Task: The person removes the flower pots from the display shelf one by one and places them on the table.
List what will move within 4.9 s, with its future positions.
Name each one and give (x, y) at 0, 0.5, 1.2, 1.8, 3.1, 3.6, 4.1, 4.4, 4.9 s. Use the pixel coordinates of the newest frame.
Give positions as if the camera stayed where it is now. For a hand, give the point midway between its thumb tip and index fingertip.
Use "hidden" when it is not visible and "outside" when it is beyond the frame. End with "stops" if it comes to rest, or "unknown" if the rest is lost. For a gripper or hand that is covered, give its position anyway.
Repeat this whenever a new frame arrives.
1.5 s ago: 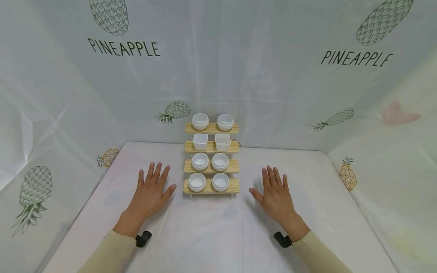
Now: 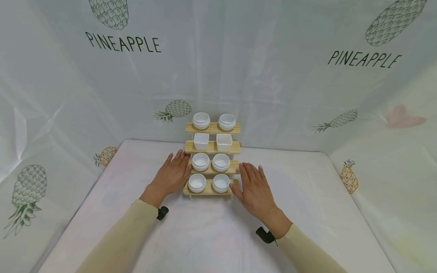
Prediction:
round white flower pot: (221, 184) (221, 184) (221, 183) (221, 183) (256, 172) stops
right hand: (236, 176) (227, 184) (224, 186) (224, 186) (259, 175) (257, 177) (259, 175) stops

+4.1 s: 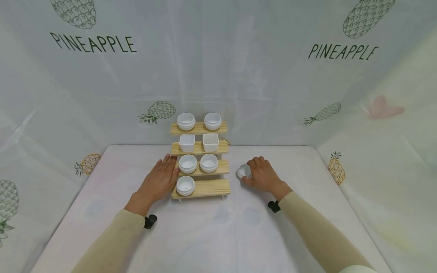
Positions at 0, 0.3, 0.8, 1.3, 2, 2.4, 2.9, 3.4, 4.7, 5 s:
round white flower pot: (185, 186) (185, 186) (185, 186) (185, 186) (185, 186) (185, 186) (185, 186) (184, 186) (193, 188) (198, 188)
right hand: (248, 173) (248, 172) (248, 172) (248, 171) (235, 165) (211, 180) (188, 192) (185, 189) (194, 192) (199, 191)

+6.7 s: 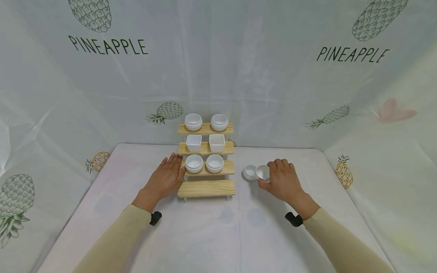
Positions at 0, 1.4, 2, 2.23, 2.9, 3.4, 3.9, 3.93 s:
right hand: (268, 176) (273, 176) (273, 176) (273, 176) (270, 171) (245, 161) (221, 167) (220, 168)

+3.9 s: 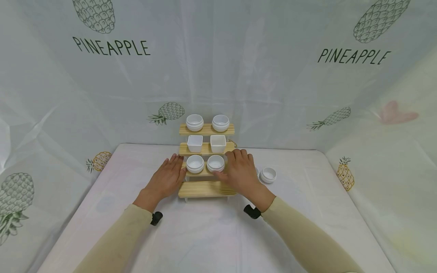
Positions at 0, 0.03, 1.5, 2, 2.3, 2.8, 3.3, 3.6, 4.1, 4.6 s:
round white flower pot: (216, 164) (216, 164) (219, 165) (226, 167) (229, 169) (247, 174) (254, 186) (252, 190) stops
right hand: (222, 167) (221, 168) (223, 168) (229, 171) (232, 173) (252, 177) (259, 188) (257, 194) stops

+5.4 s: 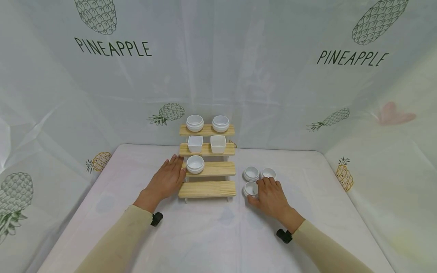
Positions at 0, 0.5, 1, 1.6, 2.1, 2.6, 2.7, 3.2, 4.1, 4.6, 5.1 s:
round white flower pot: (195, 165) (195, 165) (195, 165) (195, 165) (195, 165) (196, 166) (197, 166) (205, 173) (258, 180) (272, 189) (269, 193)
right hand: (257, 193) (257, 193) (251, 183) (214, 174) (197, 171) (198, 169) (199, 170) (208, 175) (263, 182) (277, 193) (275, 195)

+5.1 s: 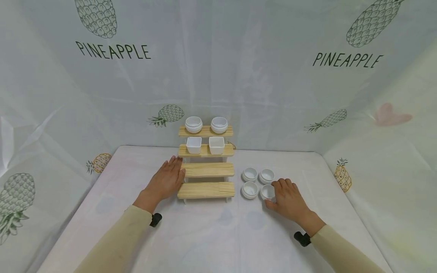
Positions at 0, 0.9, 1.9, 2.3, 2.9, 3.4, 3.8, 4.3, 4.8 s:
square white flower pot: (216, 145) (216, 145) (216, 145) (216, 145) (216, 145) (216, 145) (216, 147) (220, 151) (232, 158)
right hand: (273, 196) (273, 194) (273, 193) (264, 178) (228, 149) (219, 146) (221, 147) (226, 152) (237, 159)

